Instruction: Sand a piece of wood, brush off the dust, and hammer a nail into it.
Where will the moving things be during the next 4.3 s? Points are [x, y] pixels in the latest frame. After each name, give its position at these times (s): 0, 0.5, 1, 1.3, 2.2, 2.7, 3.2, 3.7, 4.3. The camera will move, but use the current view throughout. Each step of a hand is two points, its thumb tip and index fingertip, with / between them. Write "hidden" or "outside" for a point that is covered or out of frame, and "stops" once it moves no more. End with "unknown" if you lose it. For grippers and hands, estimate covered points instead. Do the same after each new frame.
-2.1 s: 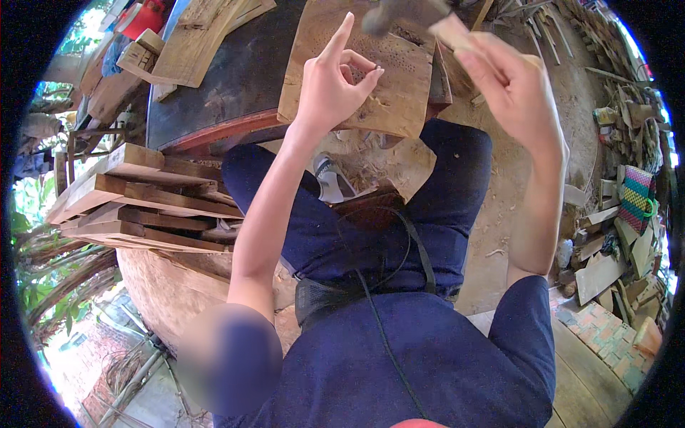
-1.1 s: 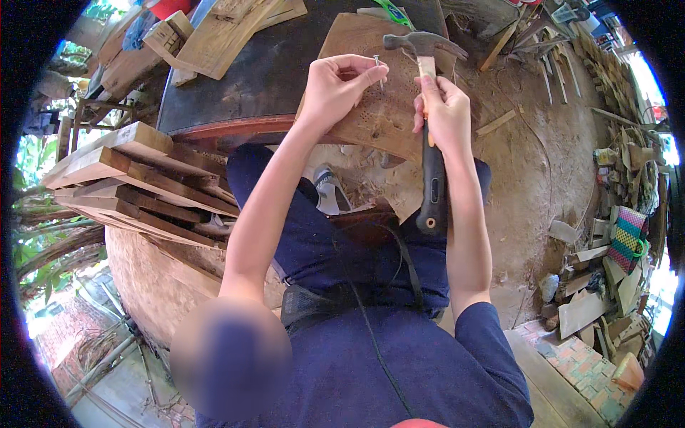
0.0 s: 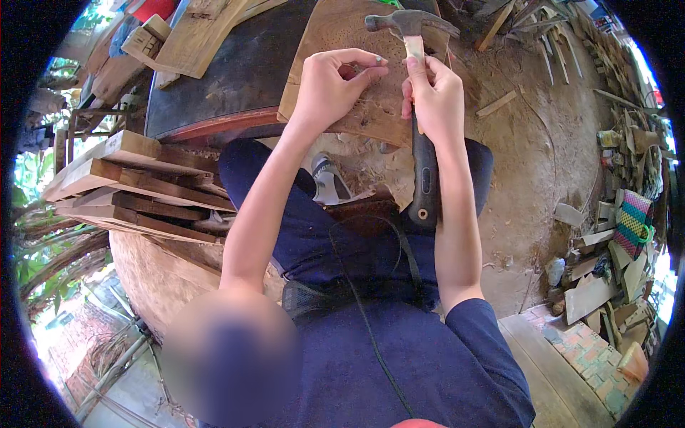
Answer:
claw hammer with black grip: [421, 98] [419, 98] [419, 99] [418, 98] [426, 100] [464, 88] [465, 86] [465, 83] [493, 74]
right hand: [412, 57]/[402, 72] [410, 57]/[402, 74] [410, 58]/[401, 70] [409, 59]/[400, 70] [415, 64]/[407, 73] [453, 90]/[452, 72] [463, 87]/[462, 70] [460, 82]/[462, 71] [475, 74]/[480, 68]

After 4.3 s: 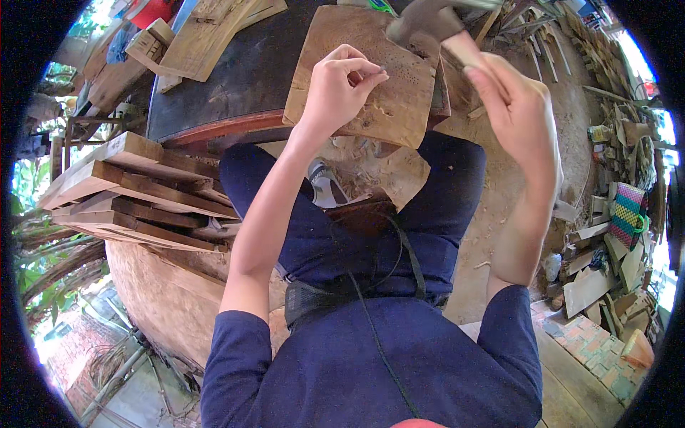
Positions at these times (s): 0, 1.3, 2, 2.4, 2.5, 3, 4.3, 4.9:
claw hammer with black grip: [484, 73] [388, 104] [304, 72] [264, 71] [257, 77] stops
metal nail: [383, 72] [316, 55] [291, 54] stops
green-handled paintbrush: [381, 5] [381, 5] [381, 5] [381, 5] [381, 5] outside outside [364, 32]
left hand: [385, 77]/[378, 71] [315, 64]/[300, 68] [311, 118]/[304, 118] [265, 109]/[262, 107] [257, 114]/[252, 110] [257, 141]/[232, 124] [321, 134]/[289, 97] [317, 132]/[287, 97]
right hand: [467, 73]/[472, 68] [383, 64]/[373, 77] [376, 66]/[372, 65] [370, 73]/[365, 71] [365, 69]/[360, 70] [367, 8]/[382, 4] [341, 35]/[343, 37] [338, 68]/[353, 67]

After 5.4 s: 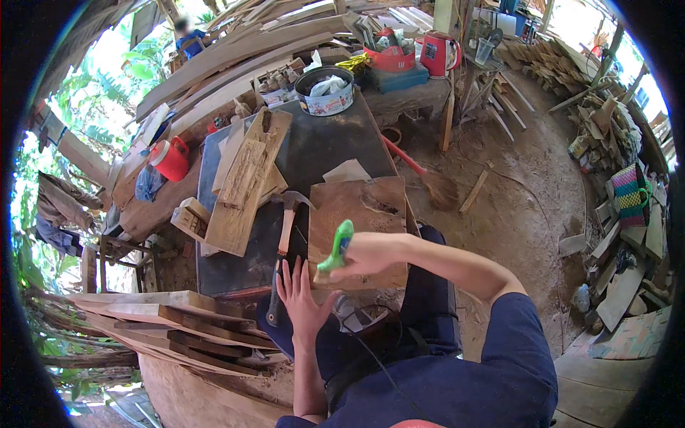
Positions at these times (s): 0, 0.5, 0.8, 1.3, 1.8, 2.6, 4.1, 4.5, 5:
green-handled paintbrush: [337, 251] [349, 212] [379, 207] [403, 221] [391, 167] [361, 219] [332, 194] [352, 205] [382, 247]
right hand: [334, 263]/[349, 253] [343, 234]/[349, 227] [372, 225]/[367, 219] [398, 236]/[393, 225] [380, 182]/[390, 182] [368, 220]/[378, 217] [331, 213]/[341, 208] [347, 230]/[363, 227] [383, 262]/[393, 256]

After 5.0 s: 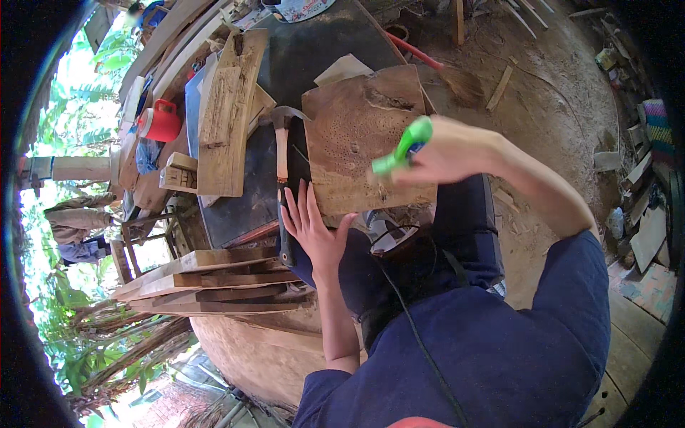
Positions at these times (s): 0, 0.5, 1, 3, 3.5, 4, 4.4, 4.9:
square wooden board with nail holes: [369, 141] [369, 141] [369, 141] [369, 141] [365, 138] [367, 137] [379, 151] [345, 145]
green-handled paintbrush: [400, 152] [416, 72] [333, 89] [417, 182] [484, 140] [494, 175] [491, 183] [453, 195]
right hand: [403, 171]/[416, 162] [413, 102]/[437, 99] [350, 97]/[371, 100] [417, 159]/[401, 150] [463, 144]/[462, 136] [472, 166]/[470, 176] [470, 177]/[469, 189] [413, 200]/[415, 189]

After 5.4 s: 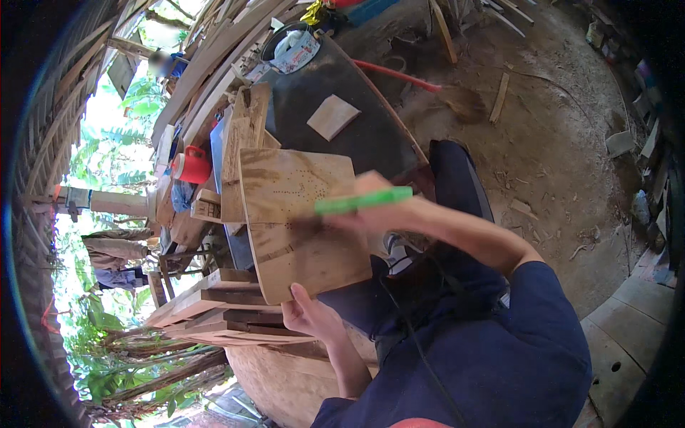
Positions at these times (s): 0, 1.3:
square wooden board with nail holes: [304, 223] [371, 205]
green-handled paintbrush: [349, 203] [330, 211]
left hand: [291, 286]/[286, 275] [334, 247]/[344, 249]
right hand: [330, 218]/[322, 207] [332, 205]/[348, 194]

